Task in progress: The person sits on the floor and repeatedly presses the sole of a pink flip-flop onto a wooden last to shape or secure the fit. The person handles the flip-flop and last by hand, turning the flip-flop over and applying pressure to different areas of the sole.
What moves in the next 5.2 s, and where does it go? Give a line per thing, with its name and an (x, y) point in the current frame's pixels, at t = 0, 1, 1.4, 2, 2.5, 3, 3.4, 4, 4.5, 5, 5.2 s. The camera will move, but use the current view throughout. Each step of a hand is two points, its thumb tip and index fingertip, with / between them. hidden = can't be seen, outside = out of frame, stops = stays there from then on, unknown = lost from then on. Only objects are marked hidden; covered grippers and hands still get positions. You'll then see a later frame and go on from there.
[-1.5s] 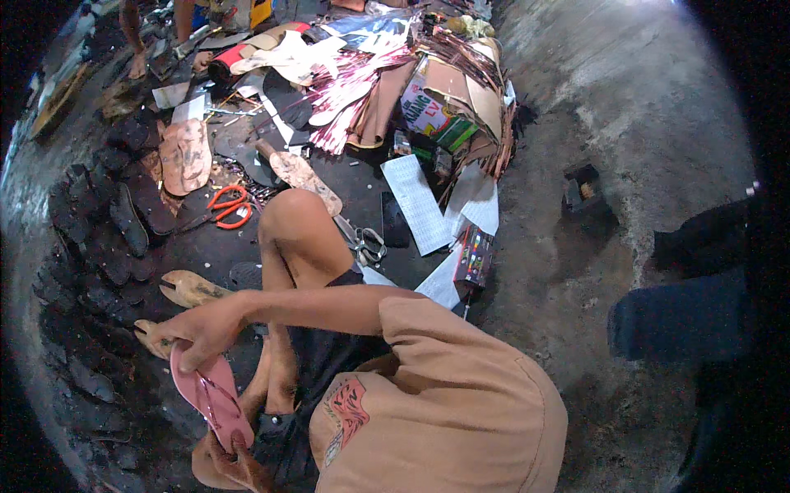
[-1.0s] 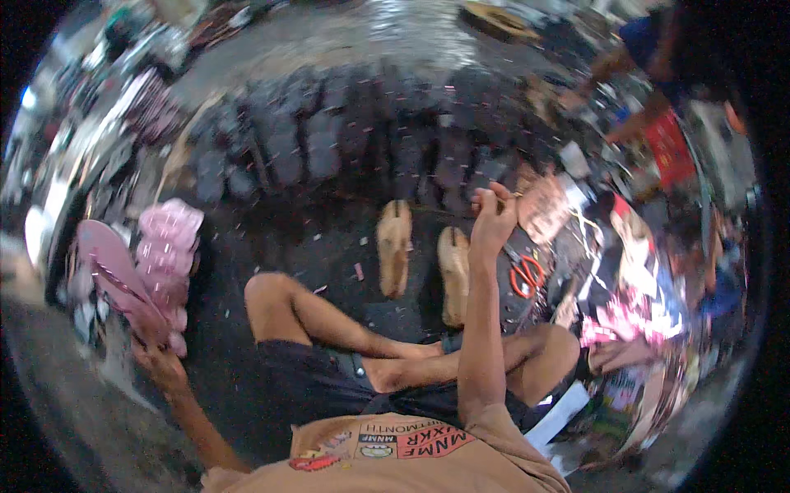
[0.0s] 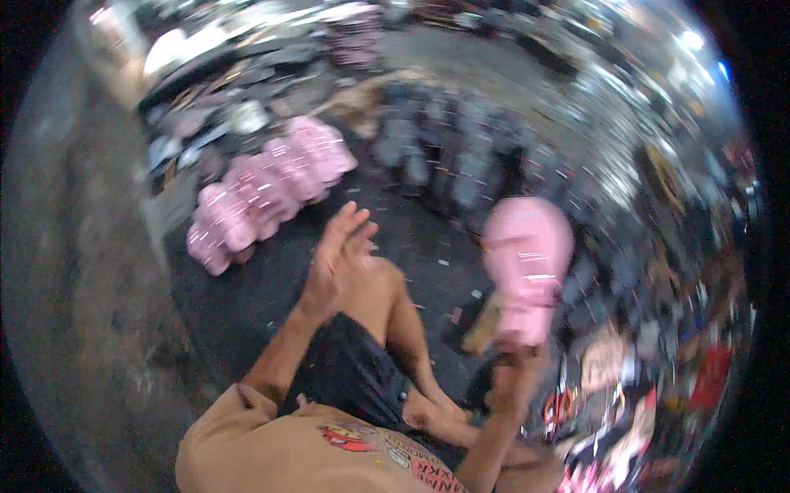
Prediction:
pink flip-flop: (527, 267) (493, 417) (504, 338) (494, 337) (474, 340) (455, 375) (462, 351) (473, 345) (477, 336) (448, 276) (493, 335)
wooden shoe last: (517, 382) (517, 382) (511, 361) (481, 362) (448, 349) (420, 379) (424, 357) (458, 368) (450, 352) (434, 377) (520, 364)
left hand: (362, 255)/(346, 210) (466, 404)/(494, 399) (497, 264)/(508, 265) (489, 270)/(494, 252) (445, 322)/(452, 320) (428, 323)/(450, 338) (430, 343)/(439, 315) (414, 329)/(424, 322) (429, 335)/(447, 338) (427, 265)/(442, 283) (454, 314)/(474, 347)
right hand: (522, 335)/(533, 320) (471, 418)/(506, 398) (488, 380)/(524, 367) (470, 415)/(499, 392) (428, 389)/(464, 369) (458, 395)/(432, 390) (440, 385)/(430, 369) (476, 444)/(469, 377) (434, 425)/(491, 366) (432, 405)/(491, 376) (501, 364)/(542, 355)

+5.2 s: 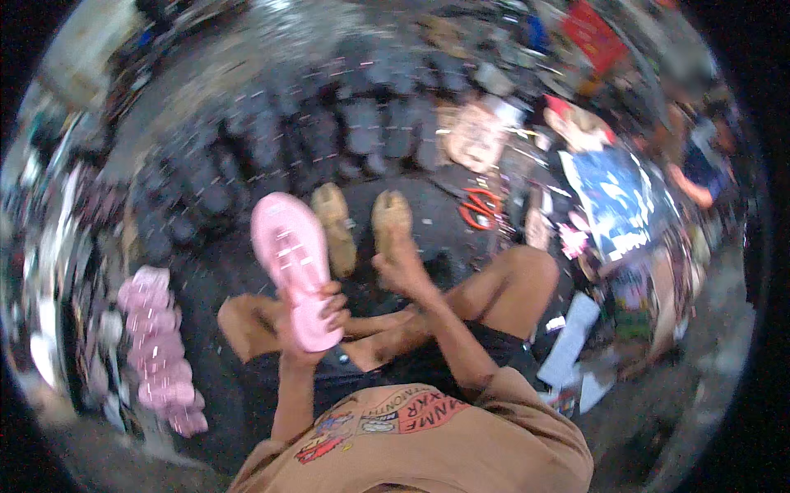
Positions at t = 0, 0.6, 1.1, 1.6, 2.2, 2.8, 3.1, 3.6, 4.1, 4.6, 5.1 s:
pink flip-flop: (296, 269) (340, 286) (240, 297) (184, 444) (195, 434) stops
pink flip-flop: hidden hidden hidden (298, 105) (290, 308) (320, 318) (250, 292) (249, 272) (295, 283) (311, 312) (309, 275)
wooden shoe last: (334, 228) (334, 228) (334, 228) (334, 228) (334, 228) (334, 228) (328, 227) (319, 305) (308, 302) (306, 347) (312, 296)
left hand: (271, 287)/(317, 282) (343, 335)/(333, 312) (254, 339)/(228, 319) (197, 442)/(201, 441) (264, 322)/(242, 292) (317, 334)/(311, 318) (224, 271)/(224, 237) (215, 248)/(214, 218) (280, 299)/(305, 283) (278, 340)/(309, 305) (306, 309)/(296, 273)
right hand: (372, 254)/(389, 209) (349, 265)/(316, 195) (240, 251)/(230, 236) (321, 119)/(334, 118) (334, 309)/(326, 279) (334, 326)/(315, 298) (326, 256)/(348, 219) (365, 344)/(343, 295) (332, 345)/(318, 306) (358, 335)/(346, 354) (347, 318)/(351, 287)

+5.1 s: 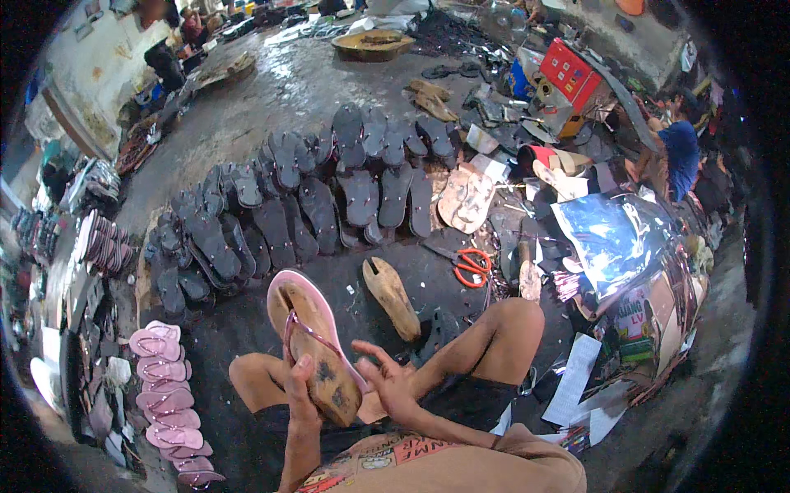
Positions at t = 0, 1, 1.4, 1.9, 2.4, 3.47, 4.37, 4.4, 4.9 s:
pink flip-flop: (315, 335) (329, 295) (249, 312) (310, 360) (177, 452) hidden hidden hidden hidden
pink flip-flop: hidden hidden hidden hidden (223, 247) (197, 366) (157, 387) (158, 387) (214, 354)
wooden shoe last: (317, 354) (337, 313) (343, 368) (355, 302) stops
left hand: (311, 364)/(303, 333) (314, 358)/(320, 345) (240, 341)/(242, 341) (301, 390)/(278, 368) (194, 454)/(192, 456) (167, 362)/(160, 354) (140, 381)/(127, 376) (140, 380)/(127, 375) (194, 353)/(171, 334)
right hand: (349, 373)/(353, 347) (331, 381)/(357, 300) (347, 392)/(358, 342) (323, 346)/(313, 313) (251, 269)/(232, 248) (549, 292)/(561, 287) (503, 293)/(505, 290) (504, 293)/(506, 290) (516, 229)/(522, 224)

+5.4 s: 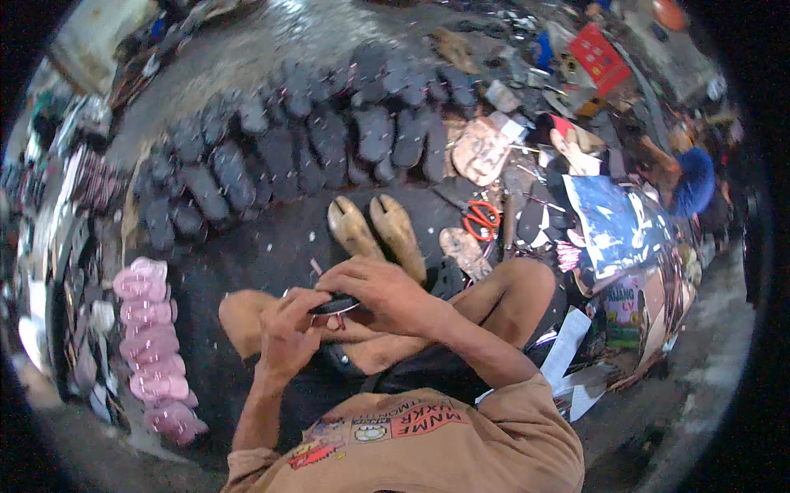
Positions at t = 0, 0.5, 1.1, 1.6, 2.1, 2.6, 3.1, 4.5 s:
pink flip-flop: (333, 308) (262, 272) (220, 274) (257, 292) (290, 286) (324, 327) (329, 271) (276, 265)
wooden shoe last: (397, 237) (398, 230) (344, 309) (307, 295) (306, 312) (321, 356) (339, 293) (333, 329)
left hand: (320, 316)/(327, 293) (236, 249)/(253, 208) (207, 256)/(187, 231) (249, 254)/(245, 230) (281, 309)/(306, 295) (265, 337)/(311, 311) (321, 286)/(331, 269) (267, 287)/(301, 272)
right hand: (347, 316)/(321, 272) (400, 257)/(409, 217) (385, 325)/(374, 301) (349, 330)/(344, 290) (338, 345)/(328, 317) (365, 341)/(362, 364) (372, 312)/(370, 295) (353, 366)/(367, 285)

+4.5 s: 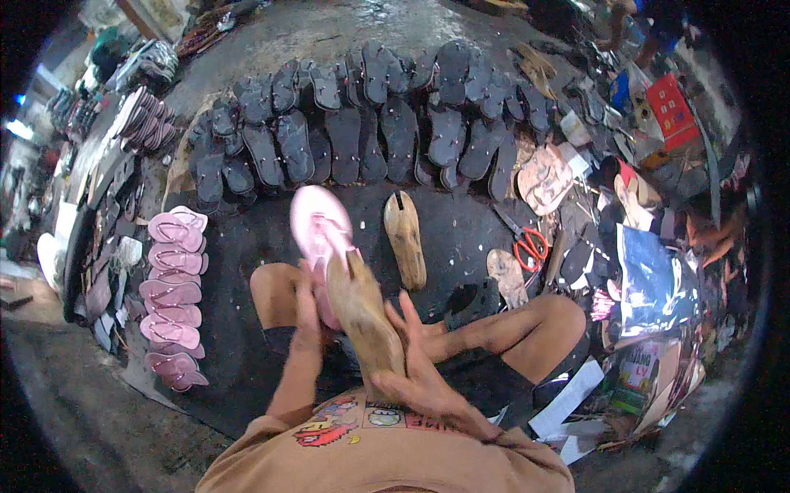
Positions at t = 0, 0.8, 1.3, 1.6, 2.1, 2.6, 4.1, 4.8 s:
pink flip-flop: (323, 246) (375, 297) (165, 265) (162, 273) stops
pink flip-flop: hidden hidden (420, 144) (426, 130) (327, 301) (383, 322) (330, 275) (412, 317)
wooden shoe last: (365, 323) (442, 243) stops
wooden shoe last: (405, 239) (405, 239) (405, 239) (405, 239) (405, 239) (405, 239) (344, 300) (398, 345)
left hand: (307, 264)/(344, 257) (364, 347)/(361, 321) (185, 276)/(181, 278) (205, 276)/(209, 272) (342, 309)/(340, 285) (370, 336)/(373, 313) (319, 293)/(352, 283) (367, 399)/(377, 309)
right hand: (374, 364)/(409, 288) (410, 274)/(391, 233) (439, 157)/(455, 140) (465, 140)/(474, 127) (397, 296)/(398, 261) (393, 332)/(396, 289) (383, 334)/(371, 310) (391, 349)/(376, 349)

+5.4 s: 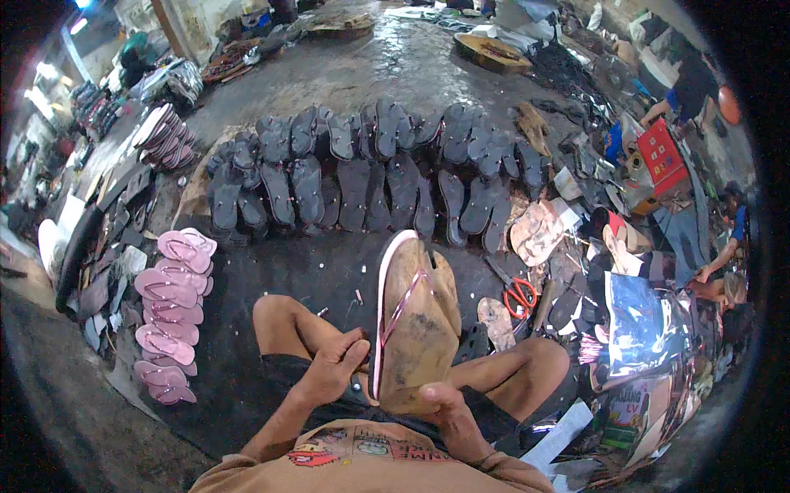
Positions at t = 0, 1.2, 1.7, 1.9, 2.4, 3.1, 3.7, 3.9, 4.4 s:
pink flip-flop: (395, 314) (342, 318) (341, 313) (318, 319) (175, 431) (176, 410) stops
pink flip-flop: hidden hidden hidden hidden (490, 204) (348, 314) (366, 337) (363, 329) (319, 283)
wooden shoe last: (420, 327) (397, 279) (397, 279) (397, 279) (397, 279) (397, 279) (397, 279) (397, 279) (401, 300)
left hand: (363, 345)/(372, 346) (322, 347)/(304, 303) (326, 346)/(316, 315) (314, 346)/(308, 322) (180, 435)/(189, 442) (326, 311)/(313, 282) (374, 368)/(364, 339) (356, 363)/(371, 345) (288, 251)/(310, 227)
right hand: (407, 400)/(407, 339) (398, 286)/(401, 266) (370, 296)/(370, 284) (367, 292)/(366, 276) (491, 212)/(483, 196) (388, 354)/(395, 336) (397, 359)/(397, 334) (387, 367)/(382, 335) (403, 319)/(415, 294)

